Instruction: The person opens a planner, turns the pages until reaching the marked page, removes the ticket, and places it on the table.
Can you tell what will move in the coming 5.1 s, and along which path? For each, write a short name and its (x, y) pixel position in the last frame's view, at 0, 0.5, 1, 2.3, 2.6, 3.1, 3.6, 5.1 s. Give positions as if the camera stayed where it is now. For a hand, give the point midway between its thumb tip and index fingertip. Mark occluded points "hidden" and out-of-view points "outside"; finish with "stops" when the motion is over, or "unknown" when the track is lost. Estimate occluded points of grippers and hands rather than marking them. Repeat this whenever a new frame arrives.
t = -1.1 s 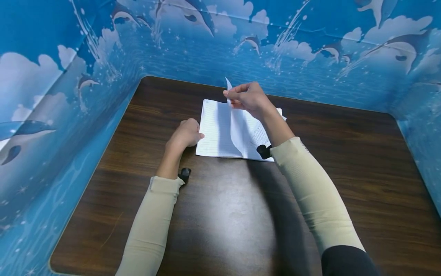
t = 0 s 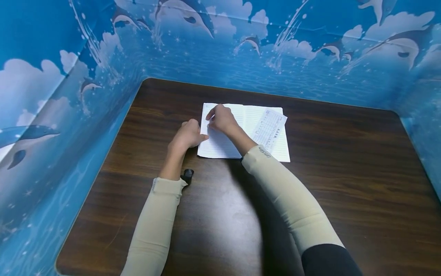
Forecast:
white printed ticket: (269, 130) (269, 130) (268, 134) (262, 123) (272, 117) (299, 113) (317, 126) (324, 141)
right hand: (204, 123) (229, 113) (268, 109) (277, 111) (287, 102) (313, 97) (329, 110) (285, 124)

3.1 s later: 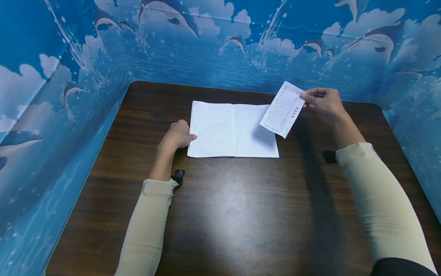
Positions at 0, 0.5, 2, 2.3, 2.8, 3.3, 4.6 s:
lined paper planner: (234, 130) (233, 130) (234, 131) (234, 131) (234, 131) (235, 130) (256, 127)
white printed ticket: (283, 110) (302, 122) (311, 136) stops
left hand: (187, 138) (187, 138) (187, 138) (187, 138) (185, 135) (192, 125) (269, 120)
right hand: (297, 93) (314, 106) (272, 121) (266, 126) (266, 127) (267, 128) (275, 118)

